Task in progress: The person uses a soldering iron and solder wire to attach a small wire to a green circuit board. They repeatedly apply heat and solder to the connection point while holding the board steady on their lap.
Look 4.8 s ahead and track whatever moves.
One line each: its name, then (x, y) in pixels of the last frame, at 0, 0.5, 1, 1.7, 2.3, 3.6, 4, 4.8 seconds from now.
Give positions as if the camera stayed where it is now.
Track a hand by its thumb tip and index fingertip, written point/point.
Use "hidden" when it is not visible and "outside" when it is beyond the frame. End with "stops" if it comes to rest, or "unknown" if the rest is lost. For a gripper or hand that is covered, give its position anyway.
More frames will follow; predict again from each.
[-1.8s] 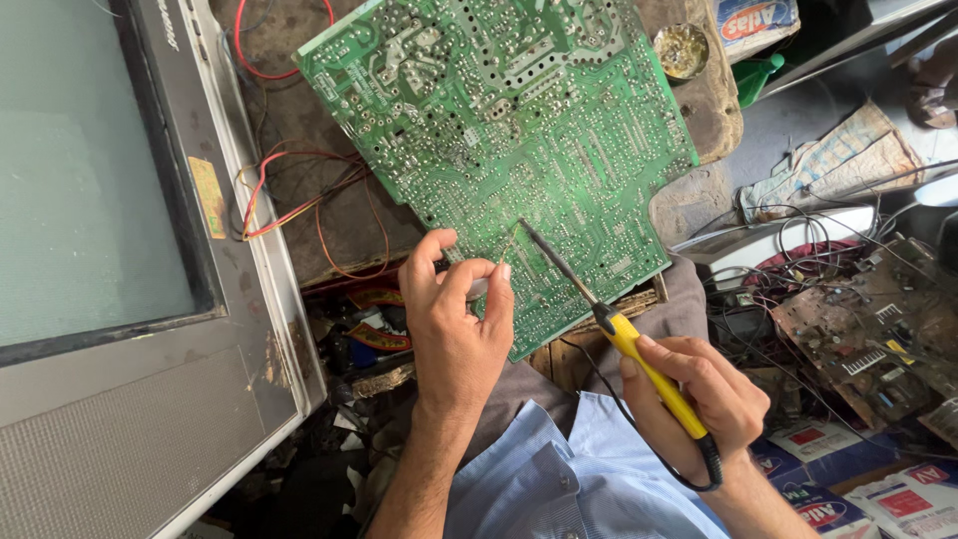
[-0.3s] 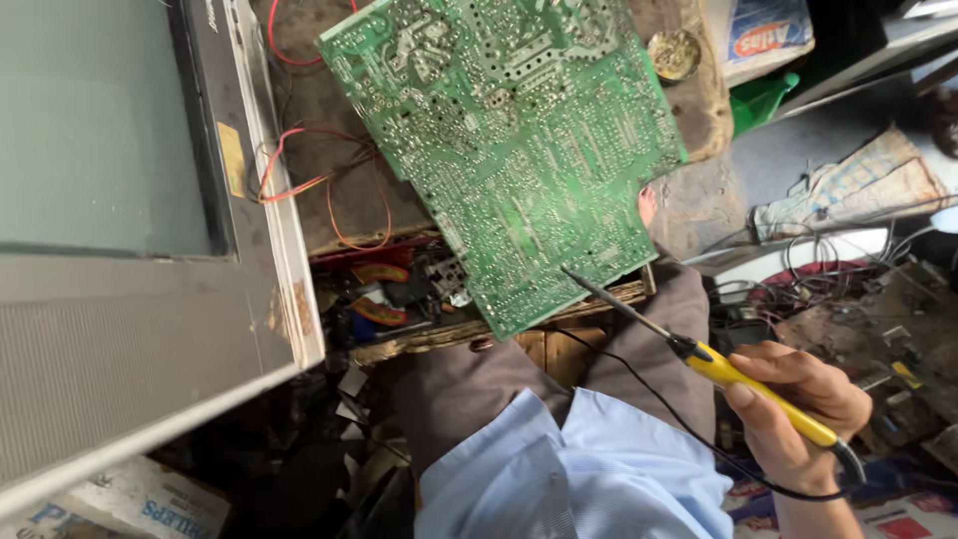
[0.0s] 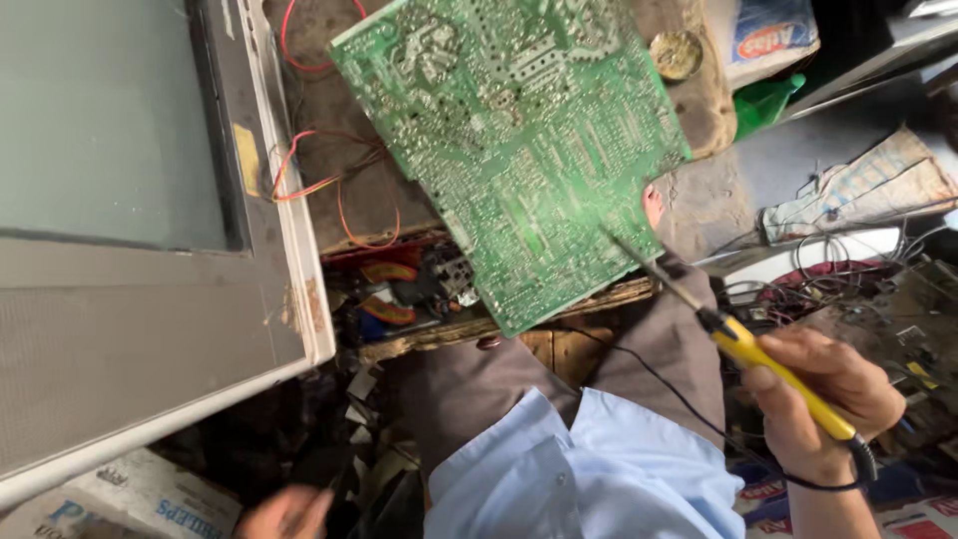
yellow-handled soldering iron: (732, 337) (663, 329) (649, 336) (621, 323) (612, 328) (664, 345) (636, 331) (611, 313)
copper-colored solder wick on small white spool: hidden (505, 274) (510, 265) (511, 264) (513, 263) (504, 248) stops
left hand: (348, 469)/(346, 475) (509, 267)/(512, 279) (512, 265)/(515, 278) (511, 265)/(514, 278) (512, 265)/(518, 275) (504, 246)/(508, 256) stops
right hand: (764, 354)/(776, 339) (679, 352)/(696, 334) (663, 350)/(677, 337) (632, 341)/(647, 329) (617, 348)/(636, 338) (678, 360)/(692, 353) (654, 345)/(669, 342) (622, 335)/(637, 330)

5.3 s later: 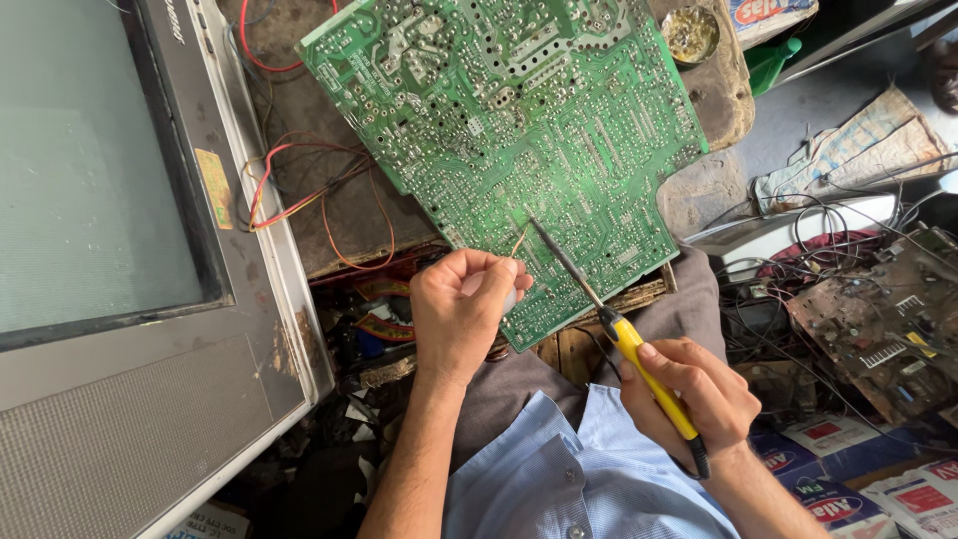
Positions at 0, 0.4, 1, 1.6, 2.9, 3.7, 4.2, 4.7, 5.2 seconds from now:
yellow-handled soldering iron: (623, 334) (627, 344) (725, 352) (729, 331) (636, 331) (640, 323) (630, 331) (640, 325) (653, 334)
copper-colored solder wick on small white spool: (509, 264) (507, 263) (479, 304) (491, 311) (499, 254) (503, 253) stops
left hand: (509, 262)/(513, 272) (508, 264)/(514, 272) (454, 291)/(491, 296) (498, 287)/(499, 279) (501, 254)/(494, 253) (505, 253)/(497, 255) stops
right hand: (629, 352)/(648, 350) (641, 364)/(658, 356) (756, 376)/(768, 362) (763, 361)/(775, 349) (648, 357)/(661, 337) (654, 343)/(668, 328) (644, 352)/(657, 341) (657, 341)/(668, 332) (675, 355)/(687, 339)

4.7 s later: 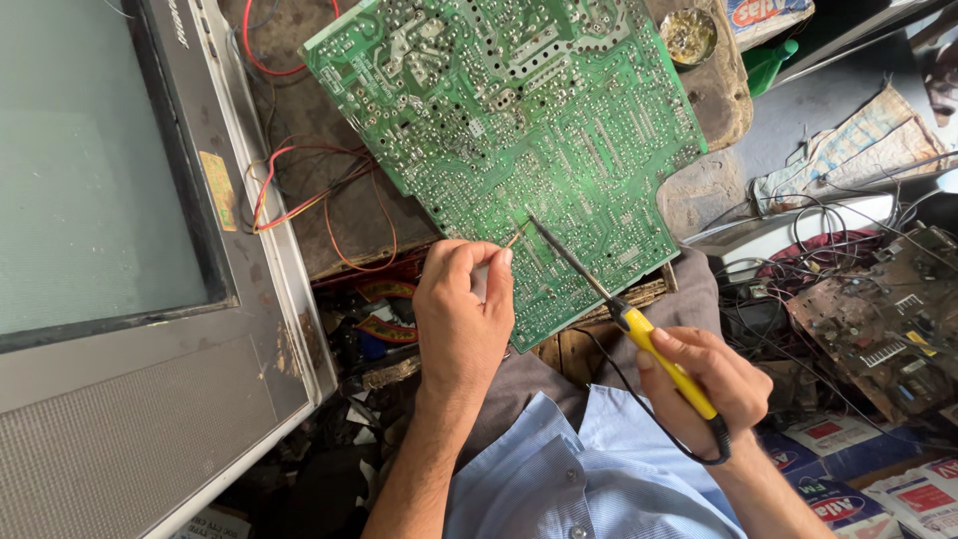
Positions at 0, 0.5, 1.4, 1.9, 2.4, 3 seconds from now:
right hand: (650, 338)/(660, 330) (669, 353)/(680, 336) (634, 352)/(650, 331) stops

